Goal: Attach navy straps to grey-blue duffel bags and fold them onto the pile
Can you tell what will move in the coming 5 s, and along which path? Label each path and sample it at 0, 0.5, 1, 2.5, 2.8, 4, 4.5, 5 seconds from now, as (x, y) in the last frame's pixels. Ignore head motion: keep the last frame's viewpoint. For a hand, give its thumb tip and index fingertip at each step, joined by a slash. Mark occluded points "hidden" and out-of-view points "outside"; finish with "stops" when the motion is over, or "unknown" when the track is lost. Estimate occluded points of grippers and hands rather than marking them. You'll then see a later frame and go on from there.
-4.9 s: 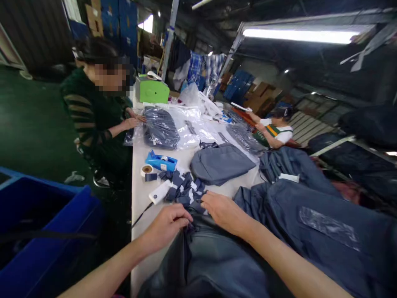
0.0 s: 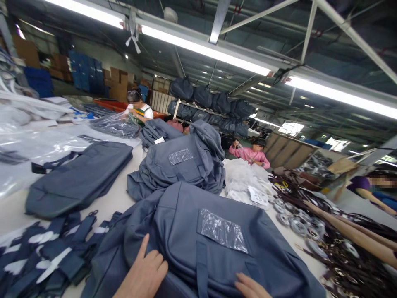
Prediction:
grey-blue duffel bag: (220, 244) (213, 244) (206, 252) (198, 269) outside outside (207, 263) (208, 211)

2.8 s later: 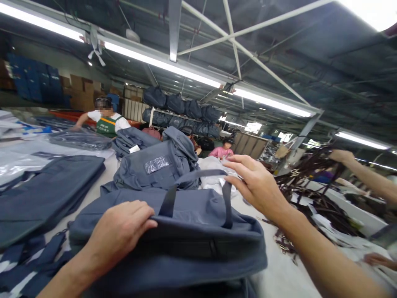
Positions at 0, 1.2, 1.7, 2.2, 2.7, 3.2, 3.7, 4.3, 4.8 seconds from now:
grey-blue duffel bag: (174, 236) (148, 244) (168, 224) (175, 196) (168, 202) (182, 211) (166, 225) (174, 230) (174, 227)
left hand: (155, 219)/(149, 221) (65, 243)/(93, 228) (109, 261)/(129, 214) (125, 209)/(135, 188) (152, 214)/(150, 192) (173, 182)/(165, 187) (102, 186)/(102, 183) (152, 235)/(158, 224) (42, 205)/(53, 210)

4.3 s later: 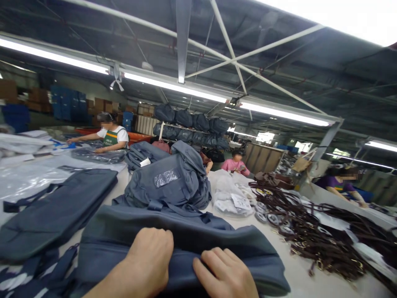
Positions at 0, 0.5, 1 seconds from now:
grey-blue duffel bag: (183, 252) (183, 249) (178, 244)
left hand: (161, 256)/(167, 245) (66, 220)/(73, 224) (116, 257)/(136, 253)
right hand: (204, 262)/(197, 265) (216, 257)/(206, 255) (202, 269)/(199, 265)

